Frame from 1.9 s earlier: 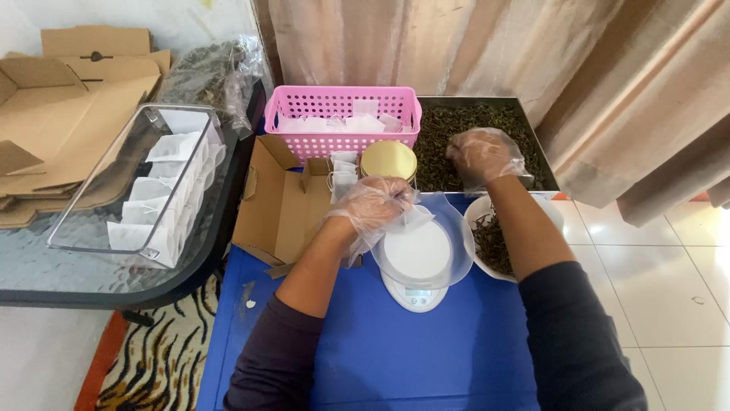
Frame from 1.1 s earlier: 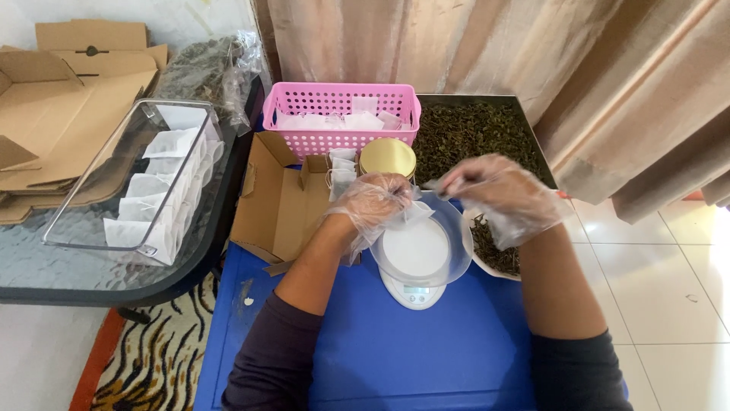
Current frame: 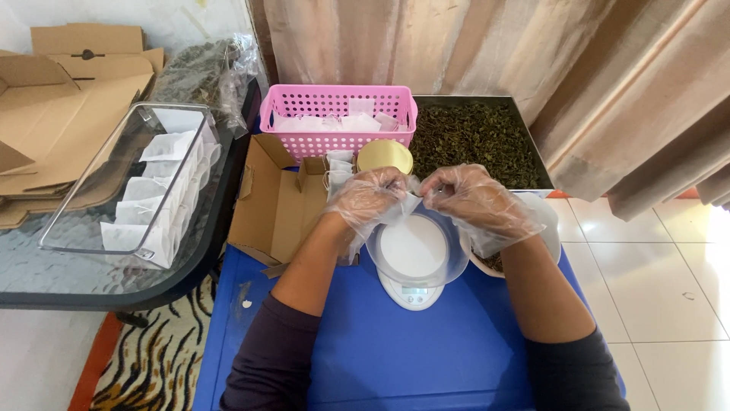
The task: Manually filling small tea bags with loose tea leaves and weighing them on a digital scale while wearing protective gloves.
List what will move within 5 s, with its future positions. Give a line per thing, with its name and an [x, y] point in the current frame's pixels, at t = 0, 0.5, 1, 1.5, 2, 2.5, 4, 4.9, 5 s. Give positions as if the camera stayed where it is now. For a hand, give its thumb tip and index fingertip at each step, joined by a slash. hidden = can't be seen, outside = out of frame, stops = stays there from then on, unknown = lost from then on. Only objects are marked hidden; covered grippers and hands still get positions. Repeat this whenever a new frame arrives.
left hand: [405, 190]/[409, 190] [401, 182]/[406, 180] [410, 196]/[411, 195] [409, 194]/[411, 191] [407, 198]/[410, 198] stops
right hand: [417, 201]/[414, 197] [420, 211]/[416, 206] [419, 212]/[413, 213] [426, 209]/[411, 211] [419, 224]/[419, 200] [437, 215]/[418, 207] [467, 167]/[460, 162] [437, 209]/[425, 213] [456, 178]/[441, 178]

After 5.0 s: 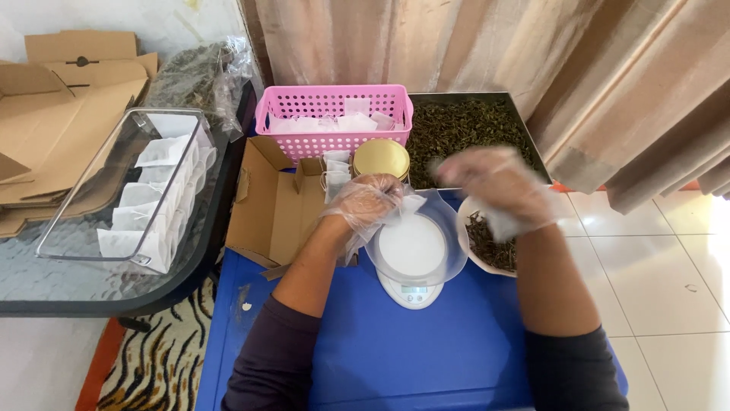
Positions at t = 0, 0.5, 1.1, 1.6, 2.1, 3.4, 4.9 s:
left hand: [402, 198]/[402, 199] [398, 191]/[399, 193] [405, 198]/[405, 200] [406, 199]/[405, 201] [403, 200]/[403, 199] [395, 189]/[398, 179] [404, 182]/[404, 177]
right hand: [450, 175]/[435, 176] [493, 149]/[499, 147] [476, 144]/[480, 138] [464, 155]/[450, 154] [428, 187]/[419, 188] [412, 199]/[400, 188] [411, 192]/[399, 186]

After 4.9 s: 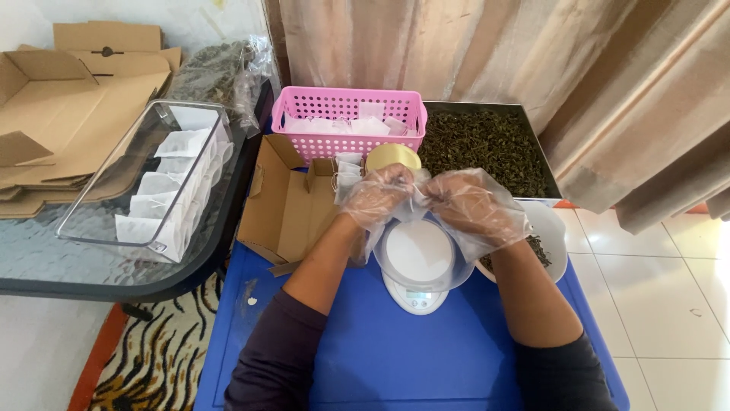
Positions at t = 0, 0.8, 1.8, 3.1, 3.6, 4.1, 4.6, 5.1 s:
small white tea bag: [413, 202] [416, 212] [418, 211] [416, 208] [416, 206] [417, 211] stops
left hand: [417, 187]/[417, 182] [401, 208]/[406, 201] [405, 204]/[406, 200] [405, 204]/[408, 200] [404, 198]/[406, 196] [399, 204]/[399, 204] [408, 202]/[409, 202] [415, 214]/[418, 201]
right hand: [428, 196]/[415, 190] [437, 201]/[425, 198] [470, 154]/[464, 155] [433, 198]/[427, 192] [428, 205]/[420, 199] [437, 206]/[430, 210] [431, 210]/[429, 220] [435, 220]/[434, 219]

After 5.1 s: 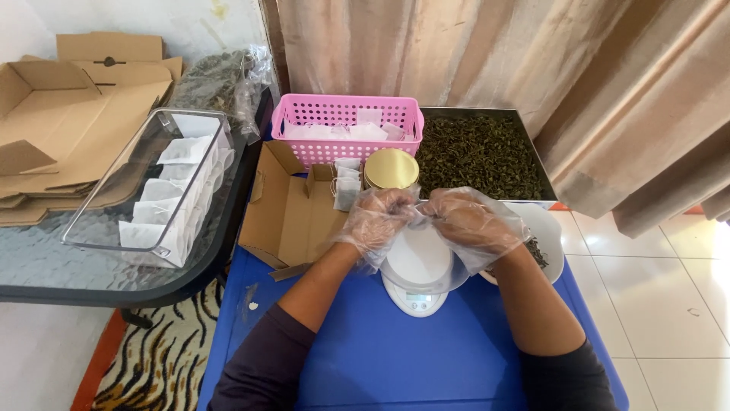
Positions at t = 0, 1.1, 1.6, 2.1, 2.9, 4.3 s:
right hand: [432, 223]/[432, 223] [504, 149]/[503, 149] [474, 166]/[468, 163] [469, 156]/[470, 158] [427, 214]/[427, 216] [451, 194]/[452, 198]

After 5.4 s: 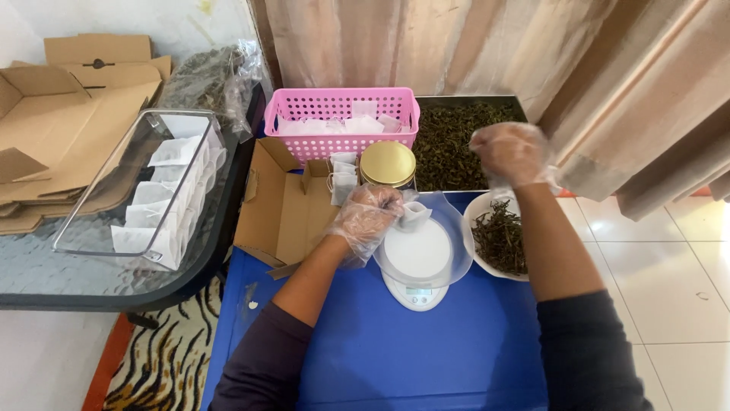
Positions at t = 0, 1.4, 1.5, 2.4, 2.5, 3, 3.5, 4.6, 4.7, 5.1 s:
right hand: [482, 153]/[477, 149] [440, 183]/[432, 180] [435, 188]/[427, 184] [456, 179]/[454, 174] [467, 163]/[466, 159] [429, 162]/[439, 161] [464, 146]/[465, 145] [421, 197]/[416, 193] [421, 203]/[416, 199] [424, 201]/[416, 191]

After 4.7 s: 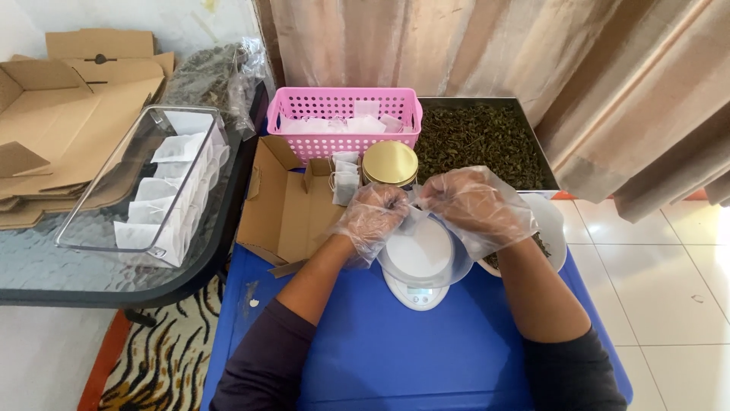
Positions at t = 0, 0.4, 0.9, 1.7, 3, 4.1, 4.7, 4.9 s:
small white tea bag: [414, 217] [413, 217] [410, 216] [414, 212] [415, 210] [411, 212] [413, 212] [410, 200]
left hand: [405, 209]/[404, 211] [405, 206]/[405, 208] [403, 201]/[400, 207] [403, 206]/[401, 207] [401, 202]/[403, 204] [405, 200]/[405, 202] stops
right hand: [424, 203]/[419, 199] [428, 201]/[419, 191] [430, 193]/[420, 190] [473, 149]/[473, 151] [434, 188]/[435, 182] [430, 202]/[421, 197] [427, 203]/[420, 198] [430, 189]/[423, 185]

